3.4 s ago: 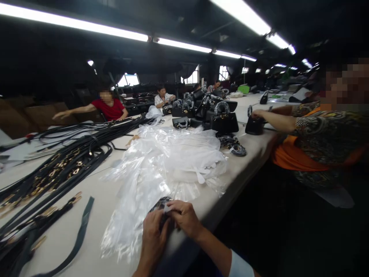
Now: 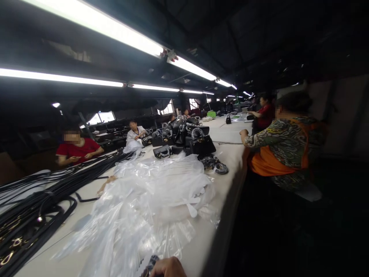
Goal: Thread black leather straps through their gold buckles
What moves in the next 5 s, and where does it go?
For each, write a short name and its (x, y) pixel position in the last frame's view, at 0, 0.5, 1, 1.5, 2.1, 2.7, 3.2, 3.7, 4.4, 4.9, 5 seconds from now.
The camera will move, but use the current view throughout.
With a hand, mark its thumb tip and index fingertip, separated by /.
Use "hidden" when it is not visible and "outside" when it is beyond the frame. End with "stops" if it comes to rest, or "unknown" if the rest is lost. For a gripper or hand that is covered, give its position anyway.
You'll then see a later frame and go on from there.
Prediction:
coiled black strap in plastic wrap with white tie: (151, 267) outside outside outside outside outside outside outside outside outside outside

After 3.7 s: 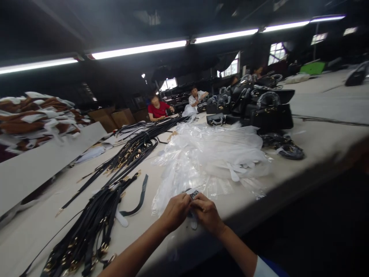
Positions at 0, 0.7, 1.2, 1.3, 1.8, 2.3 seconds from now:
left hand: (190, 204)/(190, 209) (188, 202)/(188, 205) (191, 204)/(187, 208) (189, 200)/(185, 206) (190, 196)/(187, 202) (196, 191)/(193, 197)
right hand: (191, 205)/(188, 209) (191, 211)/(189, 211) (192, 212)/(189, 212) (192, 211)/(190, 213) (197, 208)/(194, 209) (202, 194)/(192, 198)

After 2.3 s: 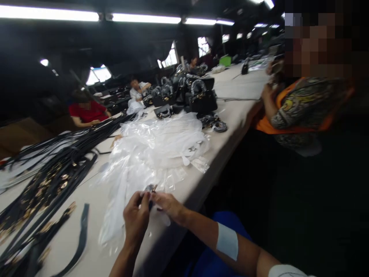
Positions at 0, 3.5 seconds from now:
left hand: (149, 192)/(148, 199) (20, 253)/(29, 250)
right hand: (154, 193)/(146, 200) (122, 163)/(111, 165)

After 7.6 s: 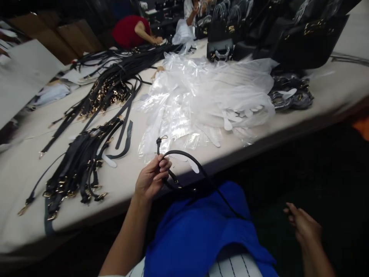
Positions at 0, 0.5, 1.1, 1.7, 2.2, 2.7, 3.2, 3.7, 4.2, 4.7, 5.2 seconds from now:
short black strap with gold buckle: (163, 171) (167, 170) (195, 176) (204, 187) (211, 188) (219, 198) (211, 198) (221, 195) (209, 183) (191, 173) (174, 180)
long black leather strap: (206, 175) (214, 170) (220, 161) (225, 186) (277, 196) (260, 225) (244, 209) (216, 181) (220, 188) (211, 189) (206, 185)
left hand: (160, 157)/(159, 160) (162, 161)/(160, 163) (200, 167)/(200, 172) (206, 168)/(207, 171) (209, 173)/(212, 172) (225, 192)/(224, 199) (217, 191)/(219, 197) (226, 198)/(227, 206) (213, 185)/(217, 191) (179, 153)/(186, 151) (152, 163)/(155, 163)

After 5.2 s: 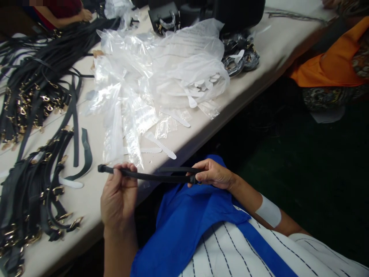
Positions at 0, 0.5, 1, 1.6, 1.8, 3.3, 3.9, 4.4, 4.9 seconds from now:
short black strap with gold buckle: (147, 177) (158, 211) (175, 181) (175, 180) (177, 179) (182, 184) (174, 180) (170, 179) (168, 177)
long black leather strap: (182, 169) (165, 188) (200, 152) (192, 158) (190, 157) (188, 167) (192, 165) (190, 174) (184, 173)
right hand: (195, 179)/(187, 176) (177, 203)/(172, 198) (192, 166)/(189, 171) (184, 177)/(181, 178) (183, 177)/(183, 178) (182, 185)/(189, 184) (196, 163)/(189, 181) (198, 172)/(198, 176) (189, 169)/(191, 174)

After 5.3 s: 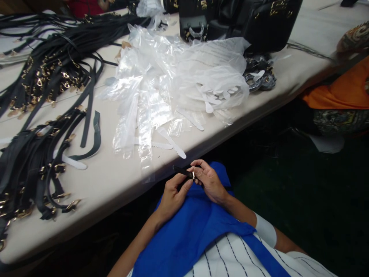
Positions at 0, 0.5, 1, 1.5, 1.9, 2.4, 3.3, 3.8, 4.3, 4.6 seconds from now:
short black strap with gold buckle: (190, 177) (169, 175) (178, 174) (171, 172) (184, 172) (189, 174) (200, 177) stops
long black leather strap: (186, 172) (177, 175) (169, 169) (179, 170) (177, 170) (222, 167) (223, 166) (222, 169) stops
left hand: (192, 182)/(194, 171) (168, 174)/(169, 167) (176, 173)/(176, 164) (170, 171)/(172, 163) (183, 172)/(184, 164) (197, 179)/(201, 178) (201, 176)/(204, 172) (205, 181)/(205, 173) (205, 180)/(205, 176) (206, 180)/(204, 180)
right hand: (193, 169)/(191, 167) (196, 178)/(190, 179) (199, 174)/(194, 172) (213, 167)/(207, 166) (217, 163)/(213, 161) (194, 174)/(191, 172) (222, 163)/(218, 166) (216, 169)/(211, 171) (219, 168)/(212, 176) (219, 169)/(211, 175)

